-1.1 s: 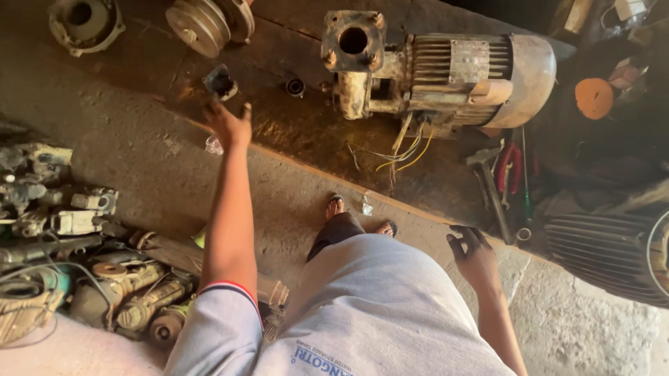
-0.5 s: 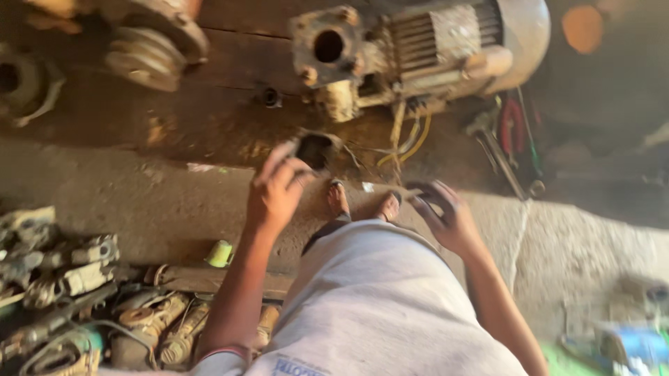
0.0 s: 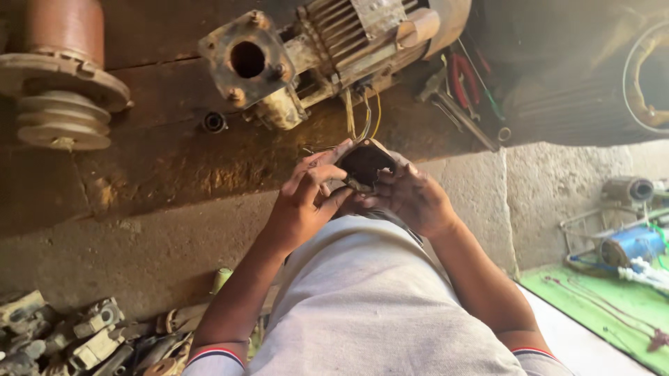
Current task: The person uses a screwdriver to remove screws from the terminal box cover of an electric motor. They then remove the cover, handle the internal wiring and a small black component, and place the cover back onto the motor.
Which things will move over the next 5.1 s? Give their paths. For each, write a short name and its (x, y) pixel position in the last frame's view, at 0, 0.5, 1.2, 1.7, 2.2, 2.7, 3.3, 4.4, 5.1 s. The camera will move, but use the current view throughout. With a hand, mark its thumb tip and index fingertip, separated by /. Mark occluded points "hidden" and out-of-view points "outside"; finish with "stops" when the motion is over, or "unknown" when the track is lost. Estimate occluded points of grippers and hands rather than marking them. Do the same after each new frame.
small metal terminal box cover: (365, 165) (366, 164) (403, 153) (424, 167) (404, 165) (400, 172) (378, 173) (410, 162) (395, 169)
left hand: (351, 193)/(338, 171) (345, 141)/(375, 144) (365, 164)/(366, 154) (409, 180)/(411, 168) (397, 174)/(387, 164) (394, 174)/(368, 138) (375, 174)/(361, 138) (411, 181)/(398, 155) (380, 184)/(373, 157)
right hand: (416, 168)/(374, 151) (370, 206)/(381, 158) (400, 189)/(420, 139) (424, 190)/(431, 170) (456, 177)/(458, 163) (446, 175)/(442, 159) (403, 170)/(405, 149) (425, 171)/(421, 149) (464, 152)/(461, 145)

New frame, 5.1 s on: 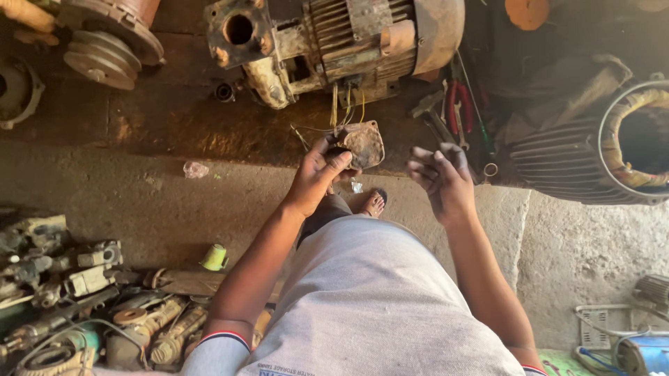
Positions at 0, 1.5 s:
small metal terminal box cover: (361, 145) (373, 150)
left hand: (345, 157)/(349, 136) (365, 165)/(354, 138)
right hand: (441, 156)/(440, 149) (410, 156)/(410, 150)

